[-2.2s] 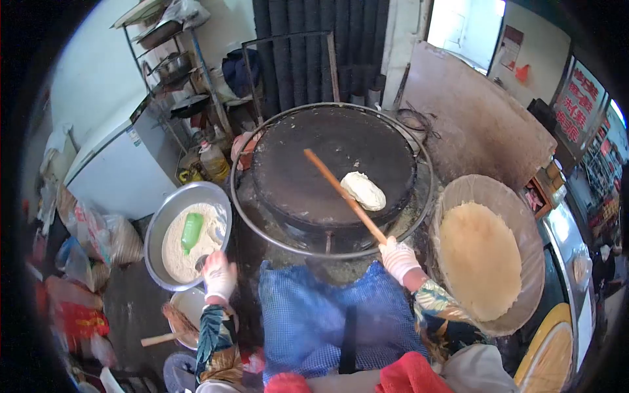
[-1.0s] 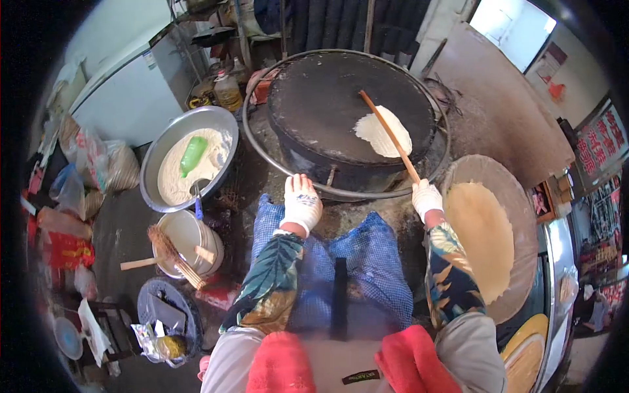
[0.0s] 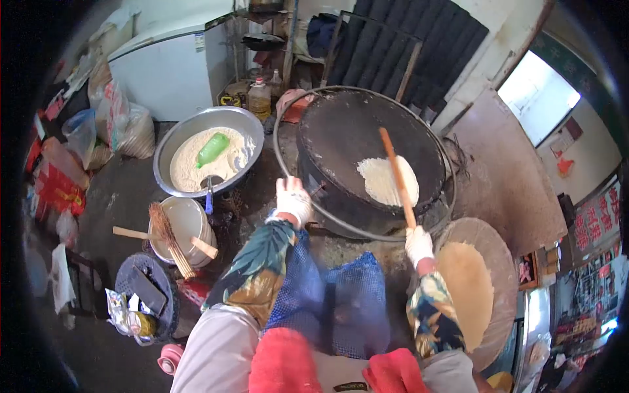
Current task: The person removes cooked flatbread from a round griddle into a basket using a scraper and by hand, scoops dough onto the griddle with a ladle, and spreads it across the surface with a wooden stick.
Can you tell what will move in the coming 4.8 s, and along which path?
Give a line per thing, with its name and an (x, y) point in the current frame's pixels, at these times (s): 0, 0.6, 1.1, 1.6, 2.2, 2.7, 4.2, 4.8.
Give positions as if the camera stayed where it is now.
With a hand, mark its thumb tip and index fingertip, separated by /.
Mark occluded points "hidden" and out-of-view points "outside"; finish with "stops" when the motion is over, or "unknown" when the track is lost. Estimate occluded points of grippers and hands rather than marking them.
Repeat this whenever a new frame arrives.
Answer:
long wooden stick: (399, 180) (402, 183) (409, 190) (407, 189) (406, 187) (394, 185) (388, 183) (398, 186)
round black griddle with metal ring: (370, 150) (373, 150) (390, 156) (392, 153) (368, 157) (364, 153) (370, 147) (376, 149)
left hand: (311, 207)/(305, 192) (335, 234)/(334, 215) (320, 220)/(314, 203) (337, 234)/(337, 209) (327, 228)/(324, 207) (312, 211)/(308, 194) (315, 210)/(312, 190) (327, 226)/(326, 206)

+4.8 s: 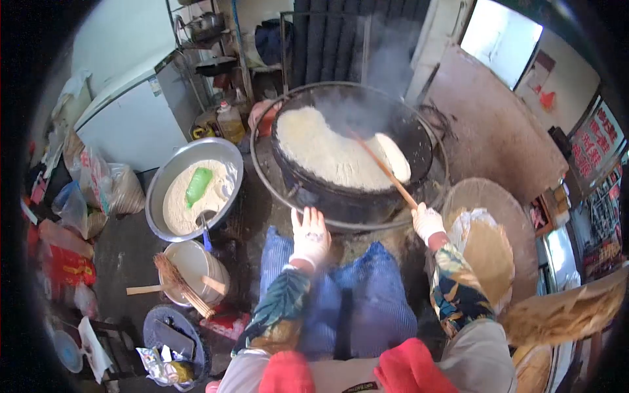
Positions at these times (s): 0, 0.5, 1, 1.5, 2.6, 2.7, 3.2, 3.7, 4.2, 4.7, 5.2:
long wooden stick: (385, 170) (403, 173) (406, 175) (402, 185) (388, 160) (376, 174) (393, 164) (406, 174) (387, 169) (397, 167) (398, 167)
round black griddle with metal ring: (352, 140) (352, 144) (353, 144) (359, 141) (348, 141) (347, 142) (341, 148) (349, 147) (359, 141) (358, 141) (350, 143)
left hand: (325, 232)/(318, 212) (308, 224)/(299, 203) (327, 234)/(321, 214) (303, 220)/(295, 203) (303, 218)/(294, 202) (297, 216)/(290, 199) (353, 244)/(346, 222) (324, 233)/(319, 214) (301, 220)/(295, 204) (347, 244)/(338, 221) (319, 233)/(313, 214)

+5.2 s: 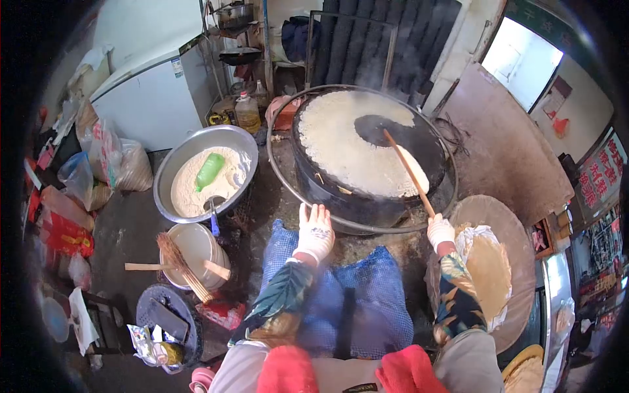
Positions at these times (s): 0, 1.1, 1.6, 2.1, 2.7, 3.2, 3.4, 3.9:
long wooden stick: (411, 175) (398, 178) (416, 173) (412, 176) (413, 174) (393, 175) (410, 169) (409, 171)
round black griddle with metal ring: (369, 145) (356, 152) (363, 149) (373, 145) (371, 145) (366, 144) stops
left hand: (329, 230)/(325, 211) (336, 230)/(334, 215) (320, 222)/(316, 204) (342, 236)/(339, 212) (329, 227)/(324, 209) (320, 219)/(316, 204) (348, 240)/(344, 219) (324, 224)/(320, 207)

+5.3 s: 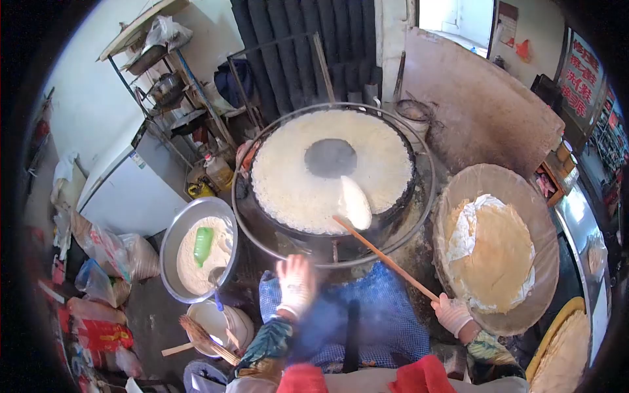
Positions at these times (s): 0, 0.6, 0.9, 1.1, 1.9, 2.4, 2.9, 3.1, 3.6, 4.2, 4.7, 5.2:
long wooden stick: (387, 260) (344, 217) (345, 198) (360, 192) (345, 201) (361, 183) (365, 177) (349, 186) (361, 183) (365, 181) (377, 188) (329, 184)
lump of pale dough: (355, 203) (345, 190) (341, 183) (344, 178) (332, 174) (335, 162) (339, 157) (334, 159) (339, 156) (344, 155) (344, 155) (339, 144)
left hand: (313, 277)/(309, 259) (326, 278)/(319, 262) (305, 273)/(298, 259) (293, 268)/(285, 256) (317, 279)/(306, 262) (283, 265)/(273, 252) (290, 258)/(282, 247) (338, 279)/(329, 263) (297, 275)/(286, 257) (315, 268)/(310, 260) (260, 246)/(260, 245) (246, 232)/(248, 233)
right hand: (432, 303)/(439, 301) (397, 247)/(405, 243) (395, 237)/(403, 233) (405, 228)/(413, 224) (394, 227)/(403, 222) (396, 216)/(406, 213) (400, 210)/(409, 205) (395, 214)/(405, 213) (397, 217)/(405, 215) (398, 216)/(405, 214) (416, 218)/(425, 218) (368, 221)/(372, 212)

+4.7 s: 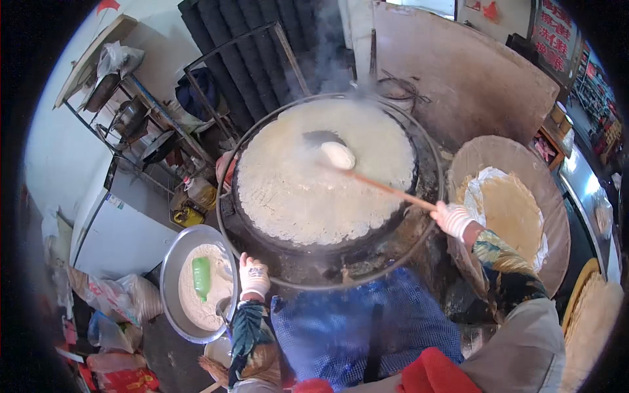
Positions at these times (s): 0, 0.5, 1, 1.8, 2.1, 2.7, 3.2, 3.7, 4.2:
long wooden stick: (381, 187) (329, 196) (360, 183) (324, 234) (358, 233) (363, 236) (399, 199) (389, 190) (308, 257)
metal ladle with blue handle: (224, 312) (224, 312) (224, 312) (226, 317) (212, 329) (319, 191) (313, 189) (222, 235) (226, 302)
lump of pale dough: (337, 155) (340, 147) (329, 141) (294, 178) (319, 180) (337, 172) (308, 169) (219, 210) (224, 294)
left hand: (263, 274)/(264, 273) (245, 261)/(247, 261) (311, 288)/(307, 279) (242, 337)/(227, 331) (230, 352)/(220, 347) (341, 258)/(318, 238) (317, 218)/(325, 220) (220, 292)/(227, 293) (224, 318)/(228, 319)
right hand: (430, 214)/(439, 211) (385, 233)/(385, 220) (387, 220)/(386, 209) (345, 270)/(341, 257) (379, 292)/(378, 276) (379, 290)/(375, 275) (413, 253)/(408, 239) (412, 218)/(404, 210) (376, 280)/(364, 274)

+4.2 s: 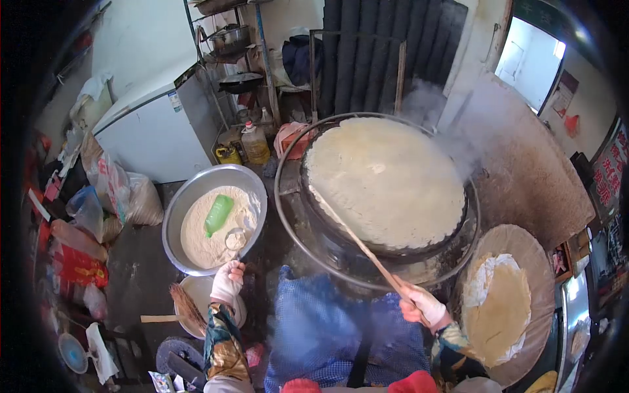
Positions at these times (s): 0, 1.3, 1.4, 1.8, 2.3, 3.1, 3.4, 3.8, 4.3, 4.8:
long wooden stick: (360, 244) (419, 212) (397, 206) (429, 221) (457, 197) (401, 229) (396, 216) (408, 214) (379, 213) (373, 213)
left hand: (232, 261)/(236, 263) (357, 288)/(353, 278) (365, 291)/(362, 281) (360, 289)/(360, 281) (297, 246)/(297, 244) (383, 302)/(379, 298) (365, 342)/(362, 337) (359, 330)/(357, 330) (365, 339)/(362, 338) (361, 334)/(359, 332)
right hand: (409, 288)/(396, 280) (419, 249)/(422, 238) (403, 253)/(405, 241) (438, 273)/(438, 255) (464, 236)/(466, 224) (432, 281)/(418, 273) (423, 267)/(421, 251) (410, 260)/(414, 250) (410, 267)/(411, 260) (399, 276)/(395, 258)

